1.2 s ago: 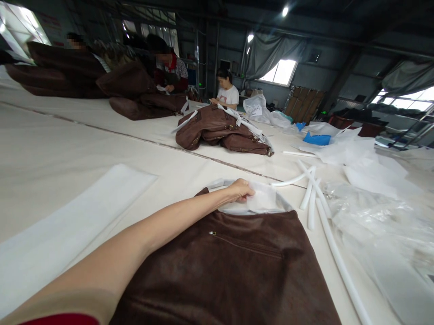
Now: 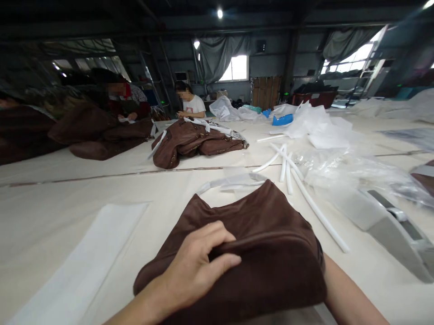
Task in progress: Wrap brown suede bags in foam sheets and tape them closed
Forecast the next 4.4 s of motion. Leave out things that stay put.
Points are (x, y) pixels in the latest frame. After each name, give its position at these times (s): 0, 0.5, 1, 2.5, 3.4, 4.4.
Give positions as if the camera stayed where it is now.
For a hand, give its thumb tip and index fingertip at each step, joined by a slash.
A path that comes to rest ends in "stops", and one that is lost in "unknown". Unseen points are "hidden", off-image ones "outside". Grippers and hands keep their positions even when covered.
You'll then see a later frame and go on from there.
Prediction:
brown suede bag: (237, 248) (220, 219) (216, 207) (227, 254) (227, 236) (235, 256)
long translucent foam strip: hidden (296, 260) hidden (233, 178) (237, 178) (243, 175)
left hand: (237, 253)/(230, 256) (212, 189)/(200, 185) (206, 179)/(194, 173) (230, 209)/(231, 212) (241, 202)/(244, 203) (228, 192)/(229, 179)

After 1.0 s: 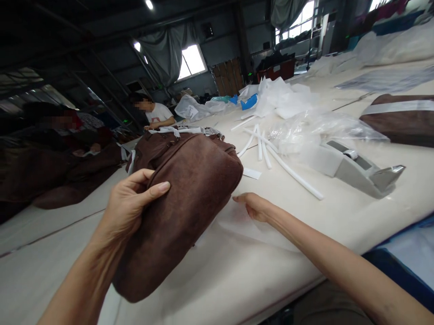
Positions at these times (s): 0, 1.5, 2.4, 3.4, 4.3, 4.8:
brown suede bag: (182, 208) (209, 243) (217, 227) (227, 241) (229, 235) (232, 231)
long translucent foam strip: hidden (208, 175) (219, 173) (215, 170) (238, 208) (248, 194)
left hand: (172, 186)/(160, 184) (213, 204)/(216, 205) (227, 193)/(230, 193) (209, 189)/(208, 177) (208, 264)/(210, 257) (263, 304)/(272, 302)

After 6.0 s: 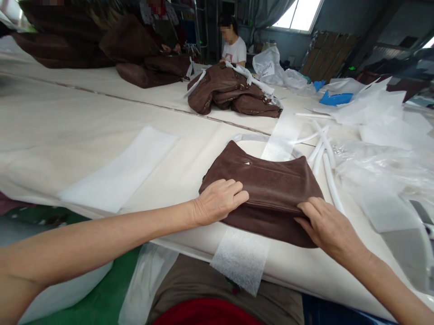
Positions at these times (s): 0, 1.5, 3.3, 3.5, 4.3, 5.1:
brown suede bag: (263, 194) (271, 198) (258, 188) (258, 188) (258, 188) (256, 182)
wide white foam sheet: (125, 172) (125, 172) (125, 172) (124, 171) (147, 142) (259, 230)
left hand: (236, 194)/(237, 200) (204, 199)/(212, 207) (162, 168)/(164, 160) (134, 161)/(130, 158) (119, 153)/(117, 153) (259, 234)/(265, 234)

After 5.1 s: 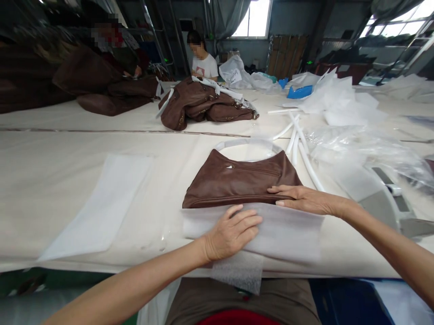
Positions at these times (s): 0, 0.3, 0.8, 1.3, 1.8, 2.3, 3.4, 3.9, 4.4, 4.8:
wide white foam sheet: (252, 231) (246, 228) (248, 226) (253, 214) (252, 217) (251, 218) (254, 220) stops
white foam tube: (311, 170) (311, 170) (311, 170) (311, 170) (311, 170) (311, 170) (315, 170) (333, 155) (265, 223) (261, 212)
left hand: (253, 234)/(258, 233) (254, 223)/(265, 220) (249, 211)/(243, 207) (256, 199)/(256, 200) (250, 198)/(251, 199) (244, 207)/(246, 209) (238, 206)/(255, 203) (242, 206)/(256, 197) (246, 207)/(254, 205) (242, 212)/(256, 205)
right hand: (277, 206)/(267, 197) (278, 216)/(267, 196) (279, 209)/(268, 193) (290, 218)/(267, 193) (281, 223)/(272, 210) (235, 238)/(234, 225) (328, 207)/(327, 214) (340, 184)/(338, 183) (290, 226)/(277, 218) (281, 214)/(270, 211)

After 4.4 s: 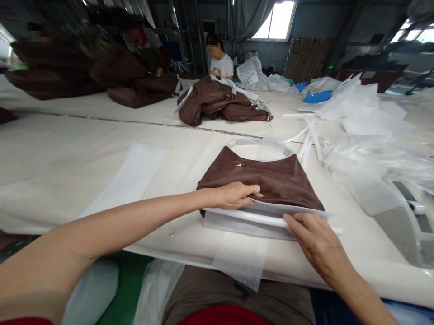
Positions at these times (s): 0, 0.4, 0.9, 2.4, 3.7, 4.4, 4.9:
brown suede bag: (259, 185) (258, 185) (250, 186) (255, 186) stops
long translucent foam strip: (241, 257) (241, 257) (241, 257) (265, 140) (266, 132) (259, 187) (258, 187)
white foam tube: (271, 221) (268, 210) hidden hidden hidden hidden hidden
left hand: (253, 205)/(261, 204) (248, 210)/(263, 204) (250, 211)/(251, 218) (251, 217)/(265, 213) (245, 227)/(261, 211) (242, 221)/(251, 208) (247, 224)/(258, 210)
right hand: (296, 229)/(283, 220) (287, 216)/(276, 212) (283, 213)/(275, 195) (262, 144)/(266, 143) (266, 145)/(259, 143) (269, 200)/(252, 195) (275, 230)/(256, 217)

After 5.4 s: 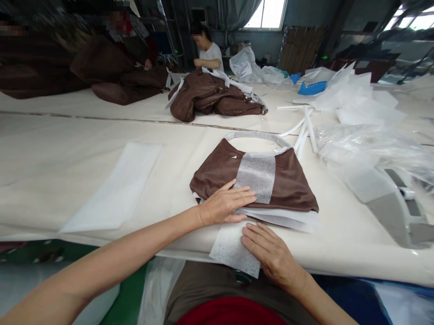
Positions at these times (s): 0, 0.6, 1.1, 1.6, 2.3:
long translucent foam strip: (248, 221) (252, 196) (252, 189) stops
left hand: (246, 216)/(257, 201) (234, 220)/(258, 208) (248, 193)/(241, 202) (245, 185)/(240, 193) (246, 188)/(239, 192)
right hand: (261, 249)/(242, 241) (265, 209)/(255, 209) (262, 194)/(268, 205) (266, 193)/(270, 193) (273, 194)/(274, 189)

